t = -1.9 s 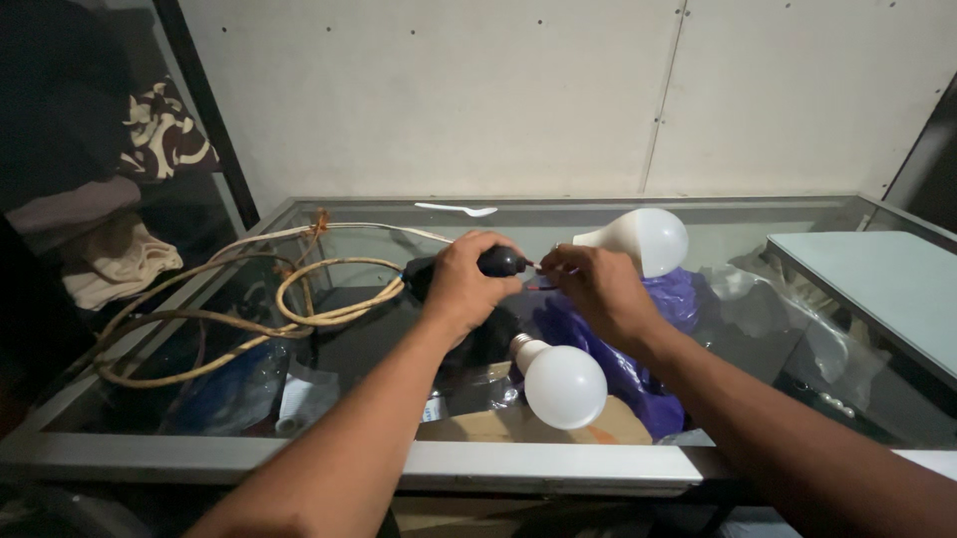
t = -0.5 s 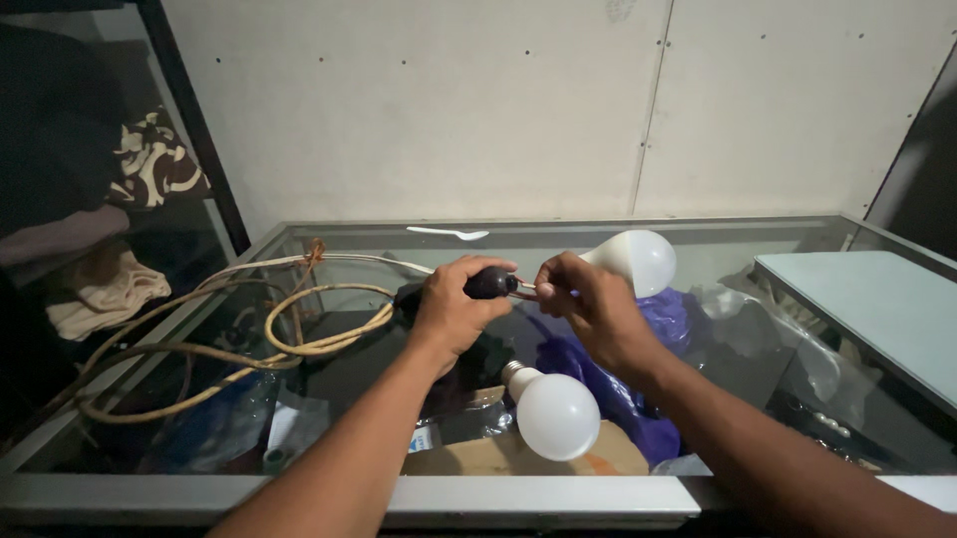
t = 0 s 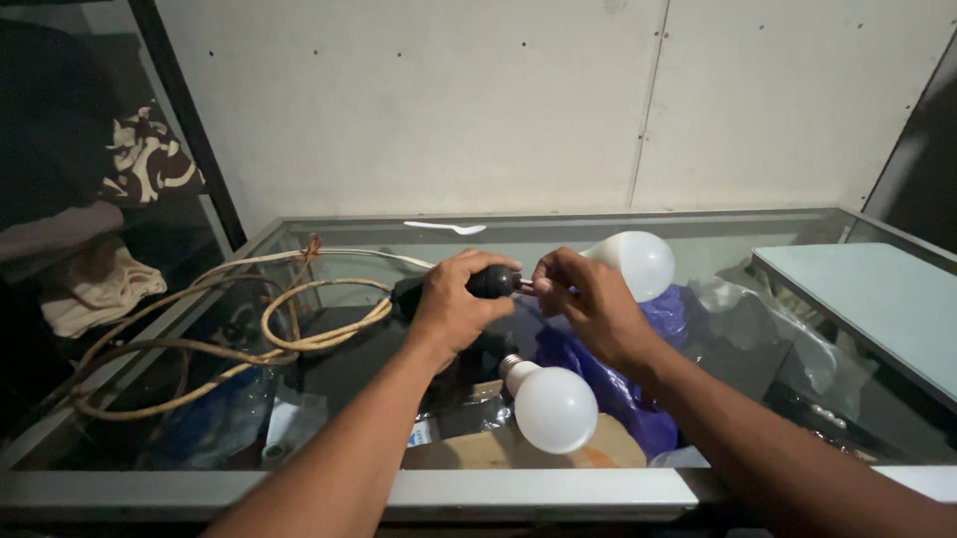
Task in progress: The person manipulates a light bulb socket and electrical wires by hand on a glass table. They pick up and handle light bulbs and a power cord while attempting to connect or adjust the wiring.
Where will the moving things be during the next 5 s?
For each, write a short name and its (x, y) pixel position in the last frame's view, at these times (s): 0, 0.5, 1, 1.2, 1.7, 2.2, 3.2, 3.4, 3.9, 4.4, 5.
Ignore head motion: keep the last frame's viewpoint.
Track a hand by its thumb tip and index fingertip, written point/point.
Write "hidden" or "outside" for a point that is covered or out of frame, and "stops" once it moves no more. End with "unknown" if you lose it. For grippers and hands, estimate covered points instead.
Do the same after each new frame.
black socket cap: (508, 281) (513, 288) (514, 287) (517, 285) (533, 279) (532, 284) (527, 282) (533, 289) (530, 289) (532, 284) (532, 280)
large white bulb with wire leads: (632, 265) (631, 276) (631, 275) (631, 275) (637, 271) (637, 271) (637, 271) (637, 271) (637, 271) (622, 246) (595, 231)
left hand: (509, 307)/(516, 268) (514, 314)/(520, 274) (500, 280)/(507, 269) (505, 285)/(514, 268) (514, 297)/(514, 266) (517, 293)/(519, 271) (511, 286)/(516, 270) (512, 287)/(516, 269) (518, 303)/(517, 275) (515, 285)/(517, 274) (513, 282)/(515, 273)
right hand: (539, 281)/(541, 282) (529, 296)/(531, 282) (527, 292)/(530, 277) (530, 292)/(531, 273) (531, 294)/(531, 269) (528, 305)/(525, 267) (529, 301)/(531, 280) (524, 320)/(530, 271) (526, 315)/(527, 277) (530, 289)/(541, 270) (526, 301)/(530, 276)

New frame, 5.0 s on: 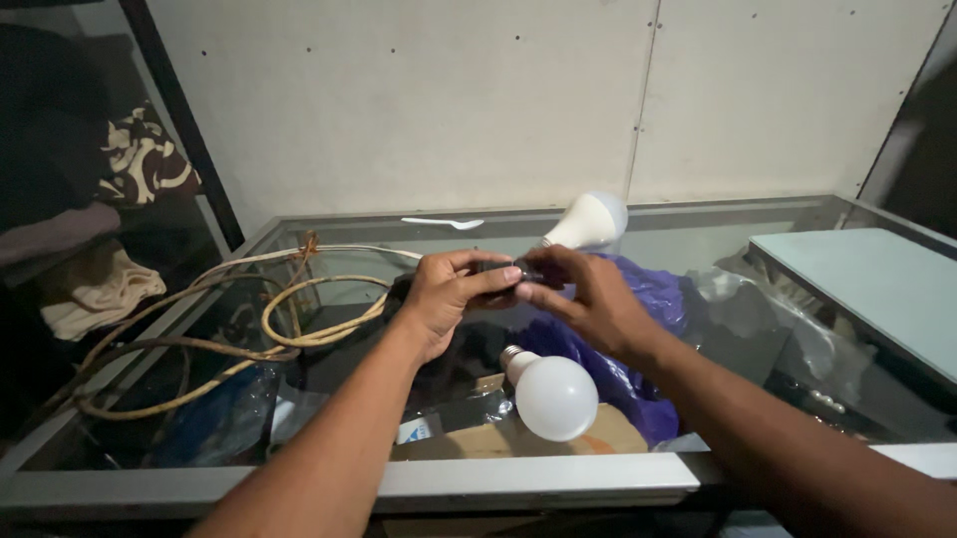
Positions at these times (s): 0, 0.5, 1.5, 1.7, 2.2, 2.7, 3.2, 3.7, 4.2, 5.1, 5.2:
large white bulb with wire leads: (591, 223) (583, 220) (592, 226) (597, 225) (615, 236) (631, 255) (634, 259) stops

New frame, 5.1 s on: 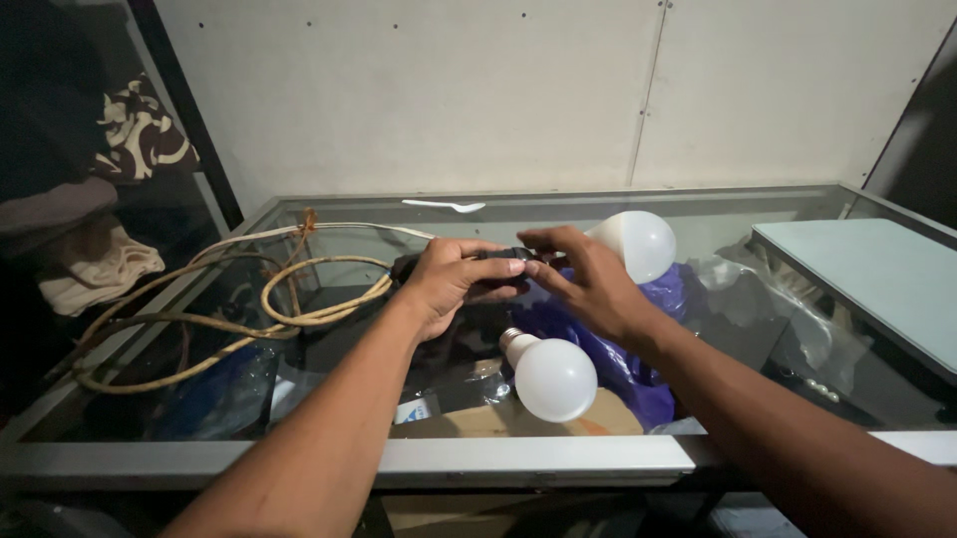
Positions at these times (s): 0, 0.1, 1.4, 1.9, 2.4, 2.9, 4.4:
right hand: (529, 270)/(524, 237) (529, 284)/(534, 242) (533, 268)/(524, 248) (530, 275)/(528, 259) (526, 271)/(532, 261) (519, 292)/(532, 259) (532, 278)/(537, 255)

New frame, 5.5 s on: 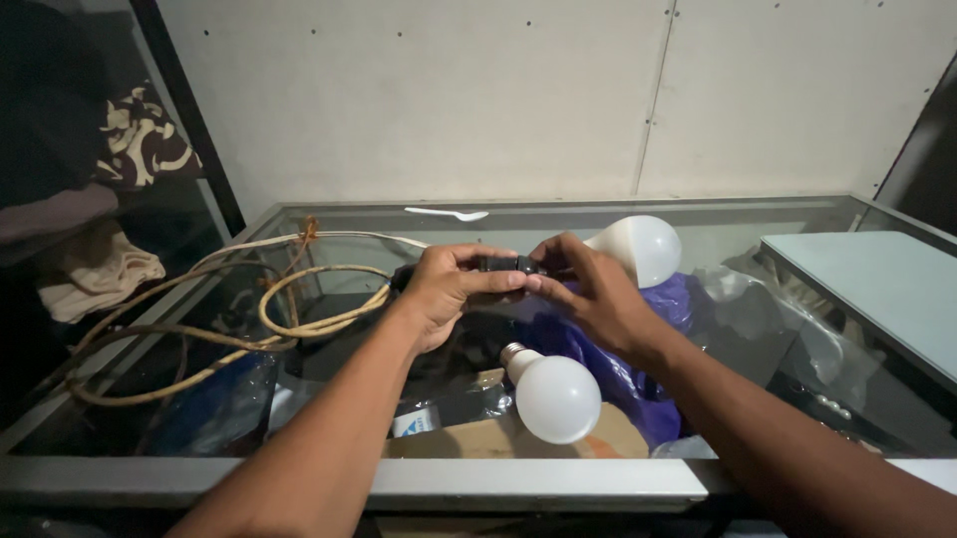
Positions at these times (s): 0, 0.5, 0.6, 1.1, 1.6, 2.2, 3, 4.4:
black bulb socket body: (499, 267) (497, 269) (498, 268) (496, 269) (495, 270) (485, 262) (466, 264) (483, 262)
black socket cap: (529, 267) (529, 275) (528, 272) (524, 274) (524, 274) (518, 267) (505, 303) (505, 303)
left hand: (514, 279)/(516, 261) (516, 277)/(517, 261) (513, 276)/(514, 262) (514, 274)/(515, 263) (514, 274)/(517, 263) (505, 274)/(510, 254) (493, 272)/(491, 260) (502, 282)/(505, 247)
right hand: (533, 283)/(541, 263) (530, 293)/(533, 266) (532, 284)/(536, 272) (531, 281)/(533, 273) (530, 290)/(533, 258) (540, 296)/(522, 250) (547, 282)/(546, 264) (544, 270)/(546, 268)

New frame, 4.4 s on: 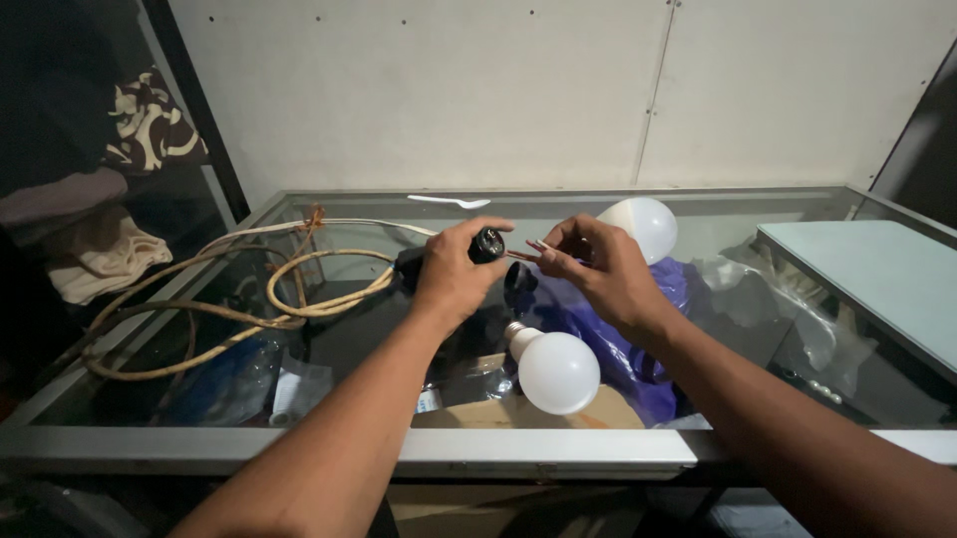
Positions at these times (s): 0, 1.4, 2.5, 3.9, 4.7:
black bulb socket body: (486, 245) (509, 251) (497, 240) (506, 247) (510, 249)
left hand: (505, 266)/(508, 230) (514, 270)/(525, 237) (509, 262)/(505, 231) (528, 261)/(507, 230) (532, 263)/(507, 231)
right hand: (547, 252)/(549, 251) (537, 269)/(543, 266) (546, 253)/(549, 243) (542, 267)/(542, 264) (543, 263)/(543, 265)

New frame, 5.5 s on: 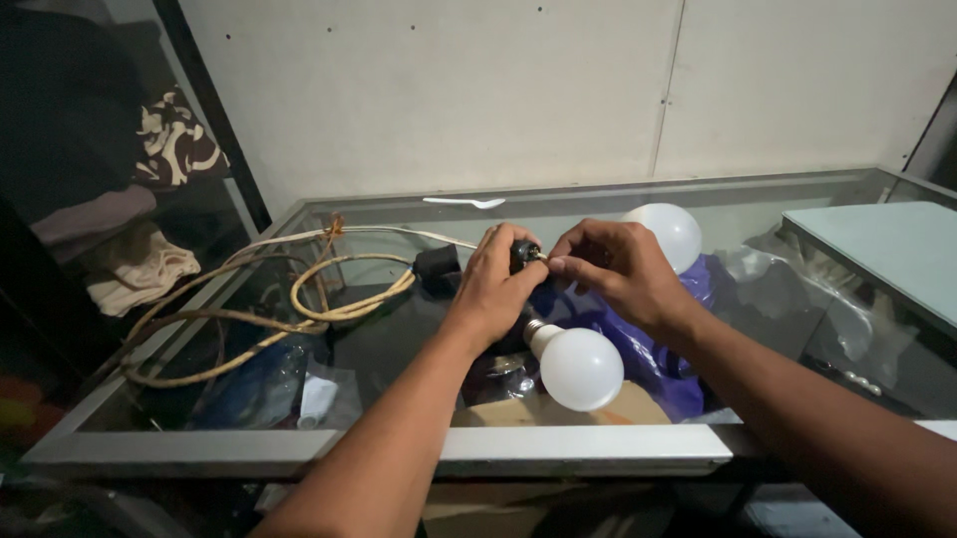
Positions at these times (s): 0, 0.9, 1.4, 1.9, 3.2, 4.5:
right hand: (556, 265)/(554, 265) (559, 267)/(558, 250) (553, 266)/(553, 258) (557, 262)/(555, 259) (567, 254)/(564, 250) (565, 253)/(574, 253)

